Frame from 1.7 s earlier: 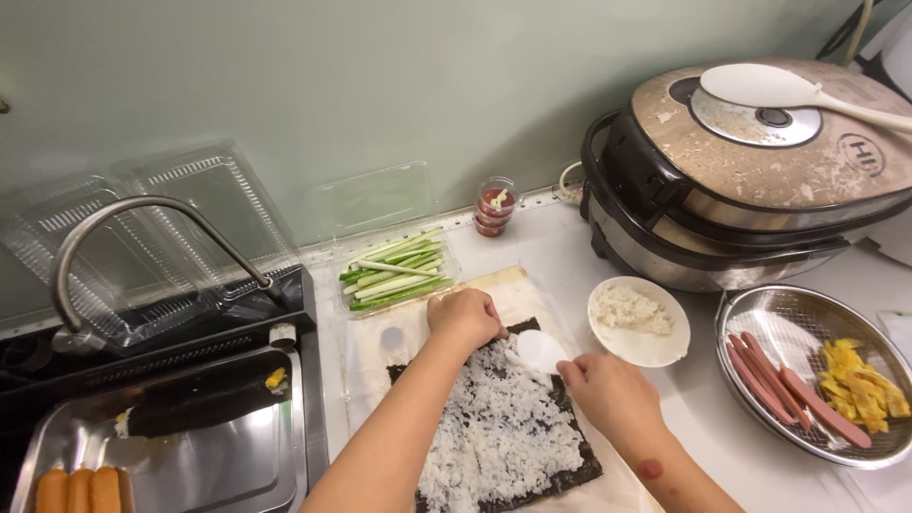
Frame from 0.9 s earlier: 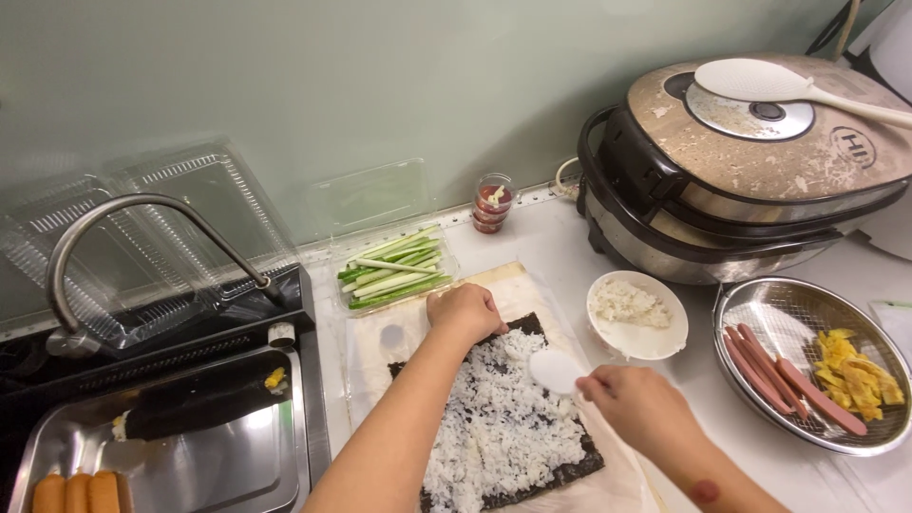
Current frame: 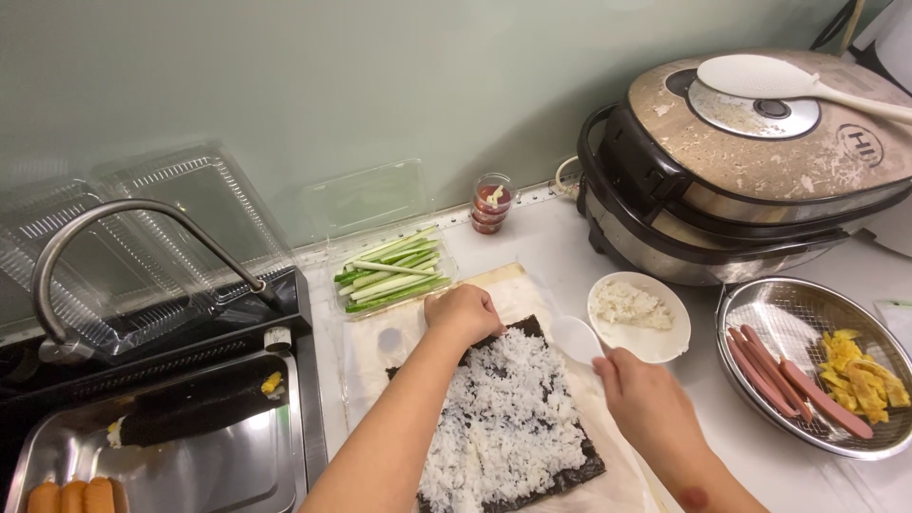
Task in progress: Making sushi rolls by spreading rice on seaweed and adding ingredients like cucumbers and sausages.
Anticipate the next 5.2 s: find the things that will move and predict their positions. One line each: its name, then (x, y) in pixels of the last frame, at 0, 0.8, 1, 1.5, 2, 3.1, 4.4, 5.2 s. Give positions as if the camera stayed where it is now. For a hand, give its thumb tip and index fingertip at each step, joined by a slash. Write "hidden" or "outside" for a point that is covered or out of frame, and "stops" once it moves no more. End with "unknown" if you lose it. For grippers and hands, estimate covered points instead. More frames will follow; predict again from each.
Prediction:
small white plastic spoon: (586, 348) (572, 397) (560, 381) (602, 443) (544, 398) (466, 358) (698, 311) (661, 322)
left hand: (501, 336)/(490, 328) (501, 335)/(489, 328) (500, 333)/(489, 328) (504, 331)/(491, 328) (487, 317)/(480, 296) (400, 361)/(387, 365) (630, 407)/(610, 388) (559, 362)/(545, 371)
right hand: (598, 362)/(608, 366) (586, 403)/(599, 408) (572, 386)/(587, 400) (620, 446)/(640, 472) (554, 400)/(573, 412) (475, 364)/(490, 373) (726, 320)/(709, 340) (685, 325)/(677, 344)

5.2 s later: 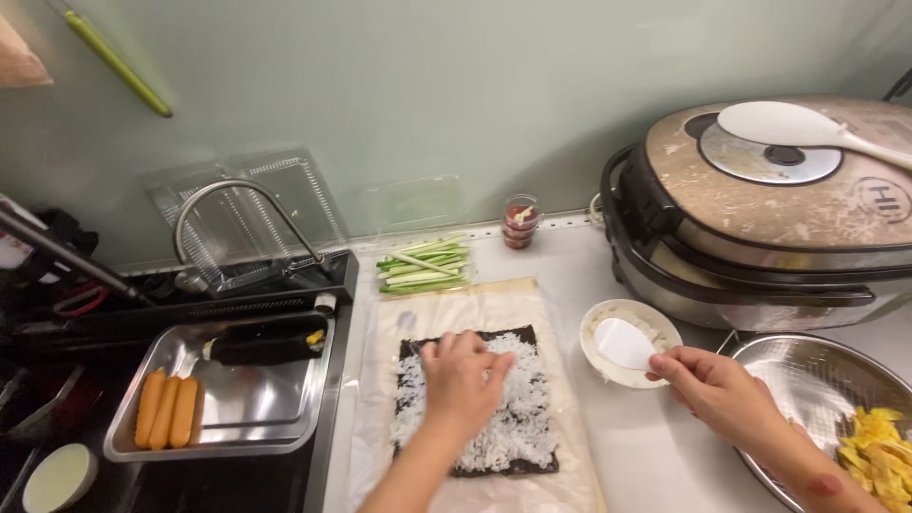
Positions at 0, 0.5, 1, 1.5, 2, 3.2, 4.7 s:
small white plastic spoon: (637, 353) (545, 380) (523, 398) (522, 407) (512, 390) (412, 341) (457, 398)
left hand: (519, 366)/(508, 372) (503, 414)/(476, 391) (483, 423)/(473, 419) (472, 419)/(474, 413) (420, 407)/(421, 390) (396, 483)/(373, 477) (391, 482)/(374, 471)
right hand: (658, 360)/(652, 378) (560, 388)/(562, 407) (532, 404)/(542, 425) (532, 412)/(547, 431) (522, 400)/(536, 415) (418, 342)/(440, 343) (464, 396)/(483, 395)

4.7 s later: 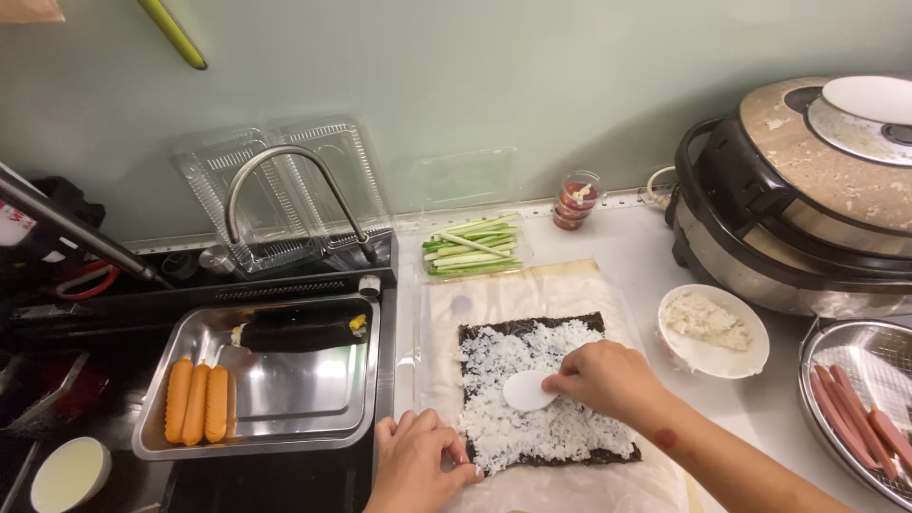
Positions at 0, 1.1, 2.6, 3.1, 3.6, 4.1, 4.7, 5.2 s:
small white plastic spoon: (539, 389) (545, 316) (713, 360) (714, 354) (722, 351) (724, 345) (756, 350) (756, 350)
pale cucumber stick: (475, 245) (475, 245) (475, 245) (475, 245) (475, 245) (475, 245) (471, 240) (492, 232)
left hand: (477, 480)/(457, 468) (471, 468)/(468, 455) (655, 341)/(638, 332) (691, 313)/(699, 303) (690, 358)/(699, 353) (612, 336)/(602, 326) (434, 253)/(437, 239) (449, 256)/(446, 221)
right hand: (548, 388)/(565, 386) (557, 317)/(574, 320) (806, 372)/(759, 349) (802, 368)/(762, 342) (793, 363)/(767, 342) (746, 334)/(758, 321) (500, 225)/(488, 220) (524, 234)/(520, 226)

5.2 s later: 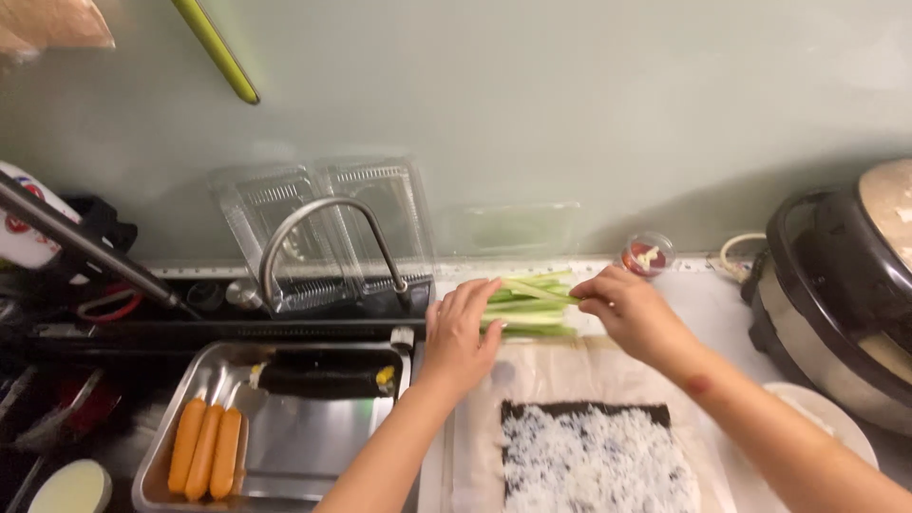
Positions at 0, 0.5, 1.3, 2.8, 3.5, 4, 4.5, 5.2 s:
pale cucumber stick: (542, 294) (555, 512) (557, 511) outside (552, 505) stops
cucumber stick with dark green skin: hidden (516, 328) (516, 328) outside outside stops
pale cucumber stick: hidden hidden hidden hidden hidden hidden (501, 276) outside
left hand: (494, 323)/(495, 284) outside/(520, 510) (498, 469)/(505, 449) outside outside/(591, 494) (500, 436)/(506, 414) (495, 414)/(500, 400) outside
right hand: (581, 305)/(577, 295) outside/(590, 496) (558, 347)/(554, 336) outside (643, 446)/(643, 432) (493, 305)/(503, 301) (501, 301)/(513, 301) (679, 512)/(680, 498)

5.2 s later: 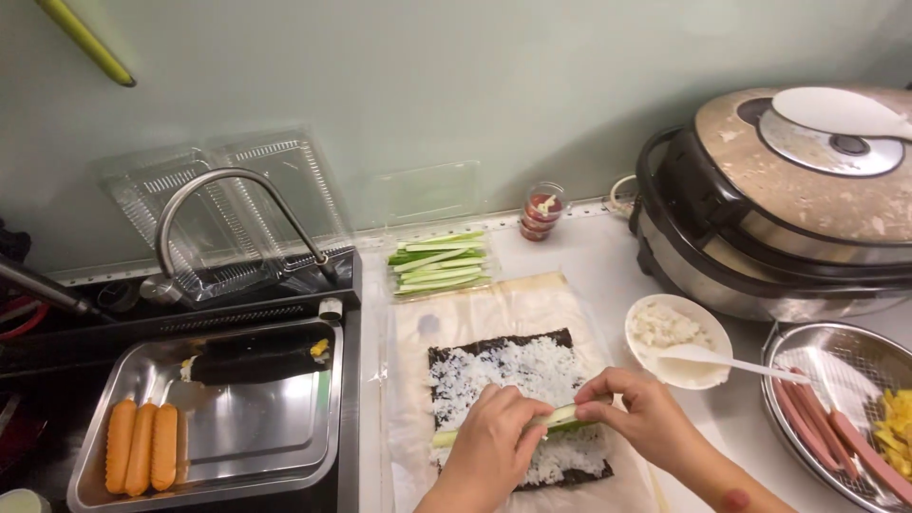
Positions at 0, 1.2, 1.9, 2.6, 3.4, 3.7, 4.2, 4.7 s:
green-edged cucumber stick: hidden hidden (415, 258) (466, 435) (461, 425) (465, 423) (472, 419) (472, 419)
left hand: (542, 431)/(544, 418) (519, 408)/(514, 395) (409, 352)/(404, 332) (467, 455)/(459, 445) (459, 442)/(453, 424) (457, 440)/(455, 425) (473, 422)/(466, 409) (437, 348)/(435, 341)
right hand: (582, 413)/(584, 403) (548, 384)/(533, 359) (443, 259)/(445, 250) (505, 453)/(505, 436) (505, 423)/(493, 411) (511, 410)/(495, 398) (500, 352)/(486, 336) (430, 260)/(422, 243)

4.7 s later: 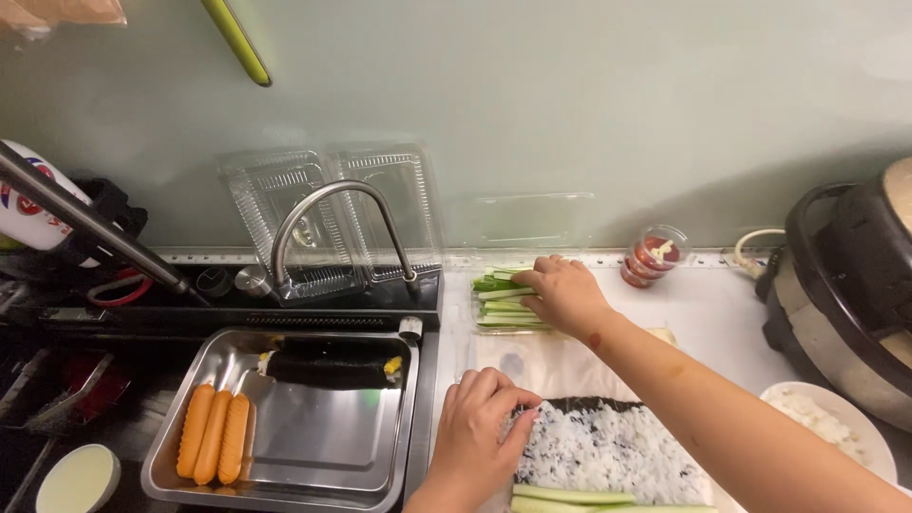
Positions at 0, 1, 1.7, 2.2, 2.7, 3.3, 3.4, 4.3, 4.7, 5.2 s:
thin pale cucumber stick: (522, 292) (602, 415) (634, 473) (652, 476) outside outside outside outside outside outside
left hand: (534, 419)/(532, 409) (589, 415)/(585, 405) (620, 476)/(619, 466) (649, 507)/(643, 484) outside outside outside outside (599, 509)/(606, 487) (595, 508)/(602, 484)
right hand: (523, 303)/(517, 282) (610, 417)/(599, 417) (652, 483)/(644, 483) (671, 476)/(651, 475) outside outside/(680, 511) outside/(680, 507) outside/(648, 502) outside outside/(627, 504)

